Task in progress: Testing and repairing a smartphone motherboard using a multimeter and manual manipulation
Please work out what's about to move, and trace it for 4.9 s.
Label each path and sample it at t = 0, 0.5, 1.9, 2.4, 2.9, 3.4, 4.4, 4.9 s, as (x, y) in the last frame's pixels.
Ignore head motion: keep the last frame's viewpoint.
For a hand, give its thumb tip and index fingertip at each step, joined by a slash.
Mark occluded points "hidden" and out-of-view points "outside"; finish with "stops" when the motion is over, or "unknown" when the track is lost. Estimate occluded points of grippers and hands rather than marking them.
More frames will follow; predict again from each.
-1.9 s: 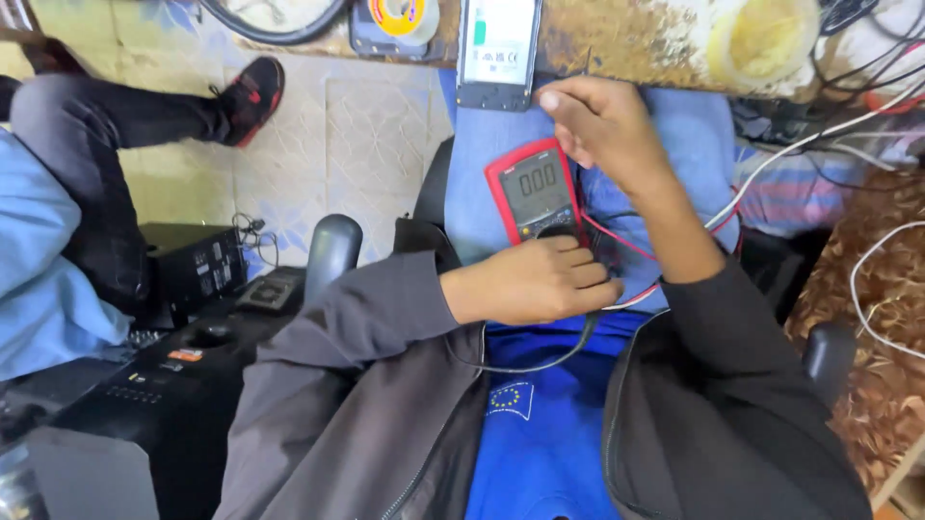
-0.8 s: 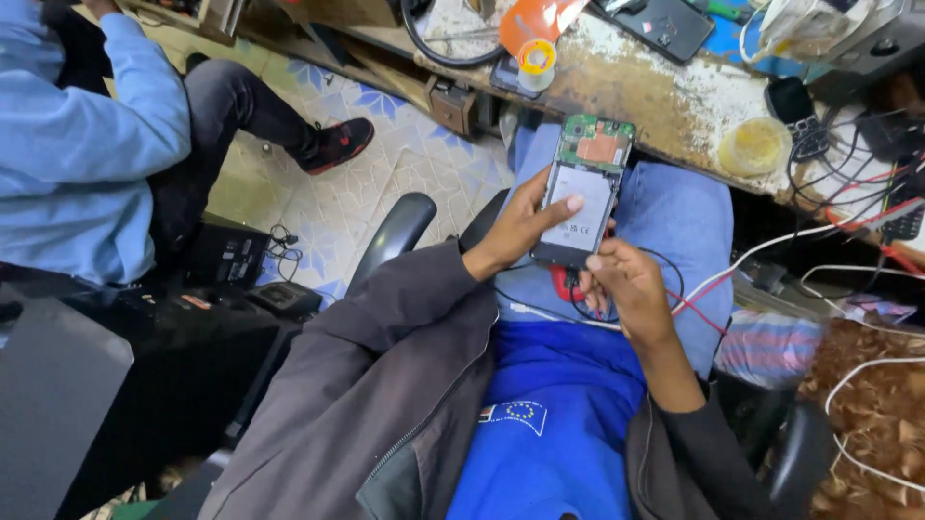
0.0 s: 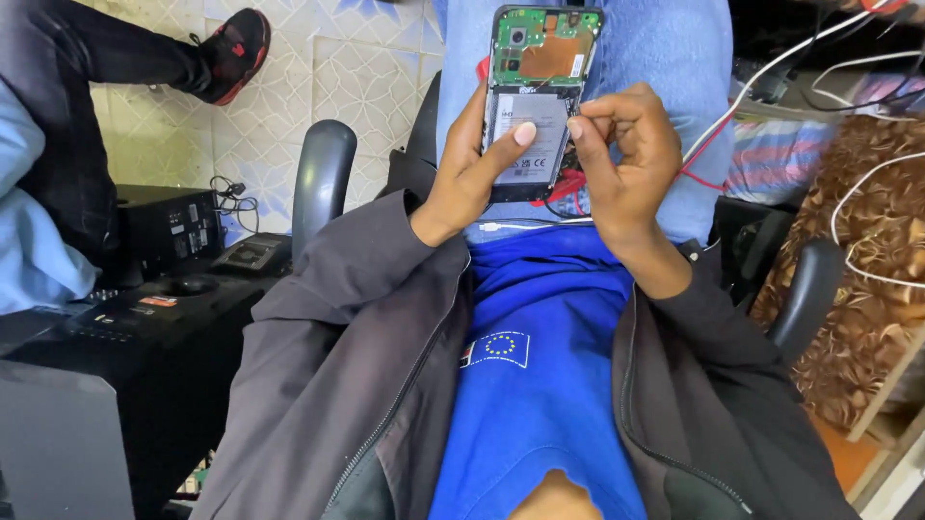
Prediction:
opened smartphone with exposed green motherboard: (536, 101) (548, 108) (554, 108) (549, 106) (553, 103) (554, 108) (549, 102) (549, 102)
left hand: (527, 125)/(533, 65) (537, 136)/(547, 88) (540, 139)/(549, 90) (538, 136)/(548, 88) (539, 132)/(551, 80) (540, 135)/(551, 79) (533, 125)/(547, 69) (534, 128)/(553, 80)
right hand: (578, 114)/(588, 114) (581, 117)/(579, 109) (585, 120)/(608, 107) (580, 110)/(575, 92) (596, 105)/(566, 92) (585, 108)/(557, 81) (576, 105)/(580, 101) (588, 104)/(578, 107)

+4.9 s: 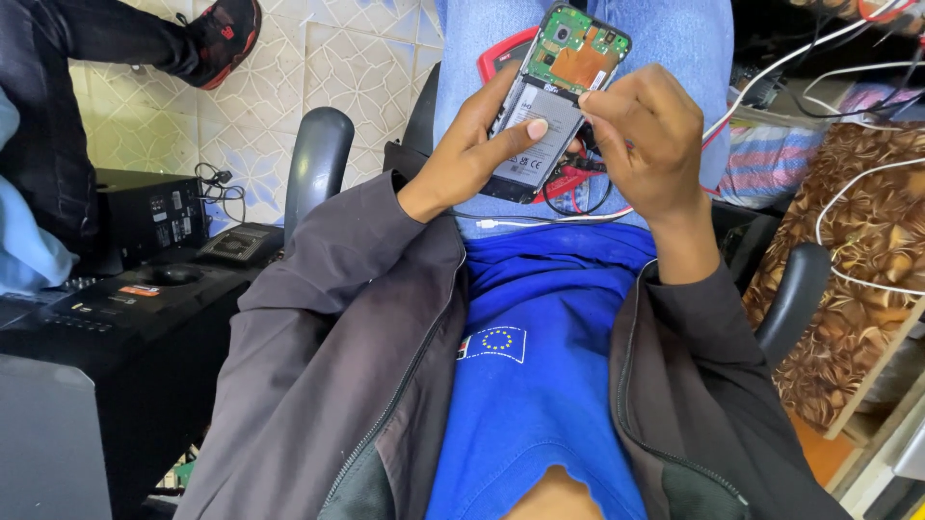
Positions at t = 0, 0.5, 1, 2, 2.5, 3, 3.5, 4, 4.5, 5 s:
opened smartphone with exposed green motherboard: (555, 98) (534, 122) (538, 127) (540, 127) (537, 120) (541, 123) (534, 123) (532, 106) (511, 109) (512, 107)
left hand: (546, 123)/(566, 76) (554, 118)/(552, 67) (555, 129)/(547, 79) (554, 131)/(542, 72) (545, 127)/(531, 57) (548, 126)/(539, 68) (543, 128)/(536, 71) (548, 115)/(548, 46) (532, 106)/(541, 60) (528, 102)/(537, 67)
right hand: (597, 102)/(588, 104) (568, 126)/(562, 121) (571, 128)/(565, 116) (571, 125)/(578, 121) (557, 119)/(571, 99) (560, 123)/(578, 85) (558, 117)/(560, 117) (557, 108)/(554, 92) (544, 101)/(541, 87) (542, 101)/(541, 83)

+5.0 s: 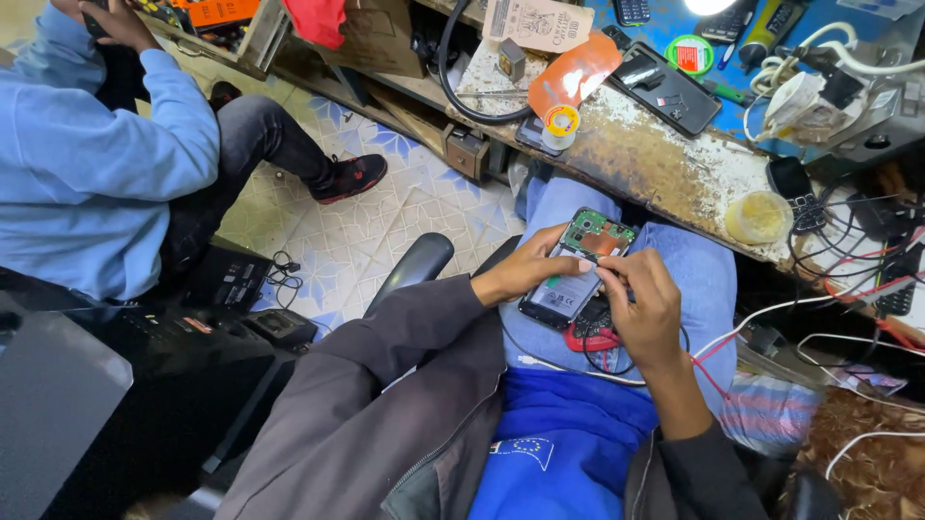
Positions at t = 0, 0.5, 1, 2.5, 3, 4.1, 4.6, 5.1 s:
left hand: (591, 266)/(600, 247) (593, 266)/(602, 250) (595, 269)/(606, 252) (598, 270)/(602, 257) (604, 269)/(611, 246) (607, 279)/(617, 213) (600, 263)/(599, 193) (592, 256)/(590, 187)
right hand: (599, 268)/(601, 257) (600, 270)/(602, 259) (600, 272)/(602, 261) (603, 273)/(607, 269) (610, 270)/(612, 245) (605, 280)/(609, 241) (601, 269)/(609, 237) (642, 264)/(647, 249)

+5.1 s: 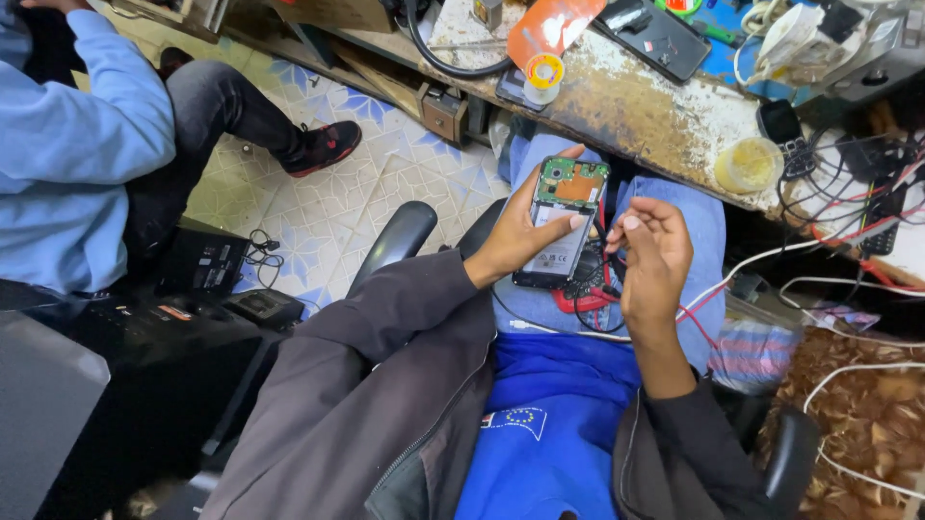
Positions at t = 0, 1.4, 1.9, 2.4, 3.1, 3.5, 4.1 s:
left hand: (579, 216)/(575, 141) (580, 226)/(586, 167) (581, 222)/(585, 167) (584, 230)/(593, 175) (579, 231)/(589, 174) (573, 226)/(584, 171) (573, 230)/(593, 162)
right hand: (630, 221)/(635, 204) (588, 225)/(589, 219) (590, 232)/(584, 220) (607, 227)/(620, 201) (587, 225)/(589, 214) (597, 226)/(626, 207) (586, 228)/(589, 217)

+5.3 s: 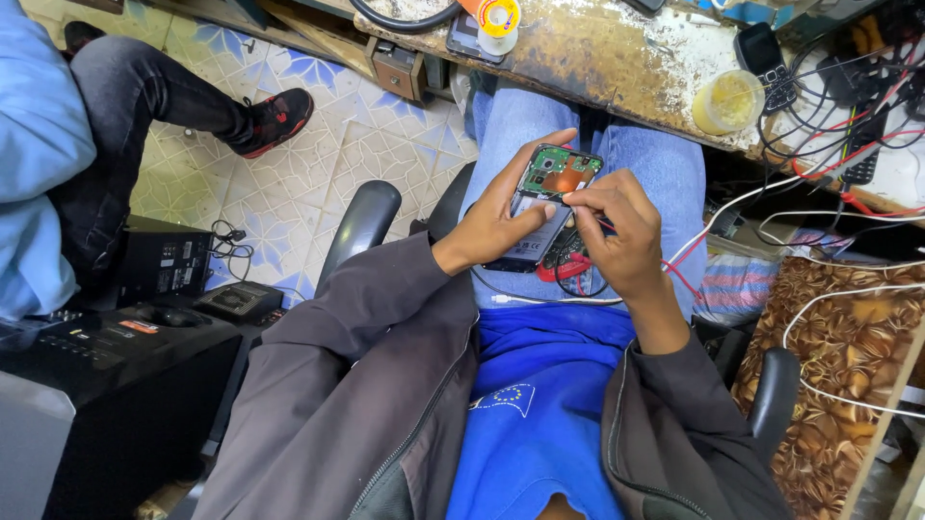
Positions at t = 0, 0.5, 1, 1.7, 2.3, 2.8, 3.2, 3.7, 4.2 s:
right hand: (577, 200)/(564, 195) (571, 199)/(562, 192) (569, 197)/(558, 189) (570, 195)/(555, 186) (588, 203)/(589, 199) (574, 196)/(564, 183) stops

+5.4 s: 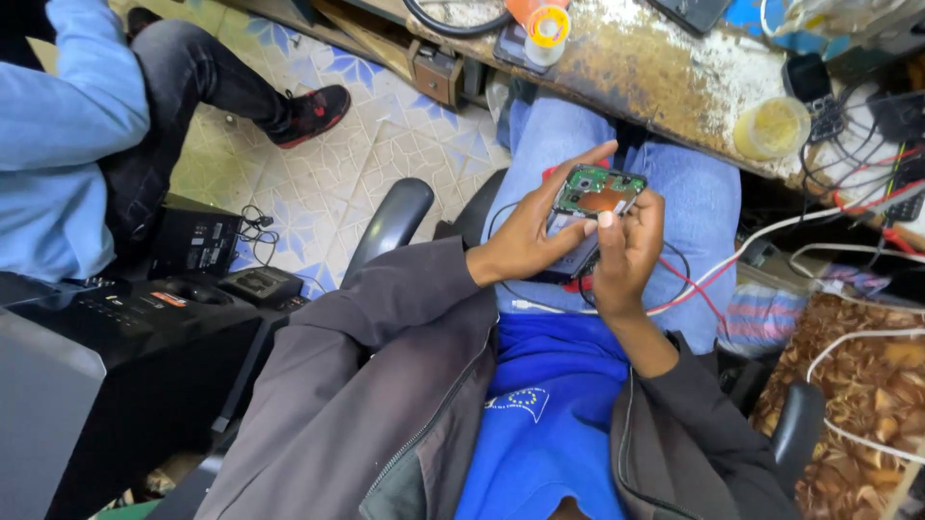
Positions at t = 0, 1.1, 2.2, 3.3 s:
left hand: (593, 219)/(608, 142) (593, 220)/(599, 154) (593, 231)/(605, 166) (584, 215)/(585, 160)
right hand: (613, 216)/(619, 190) (613, 221)/(597, 201) (610, 225)/(606, 216) (600, 218)/(598, 187)

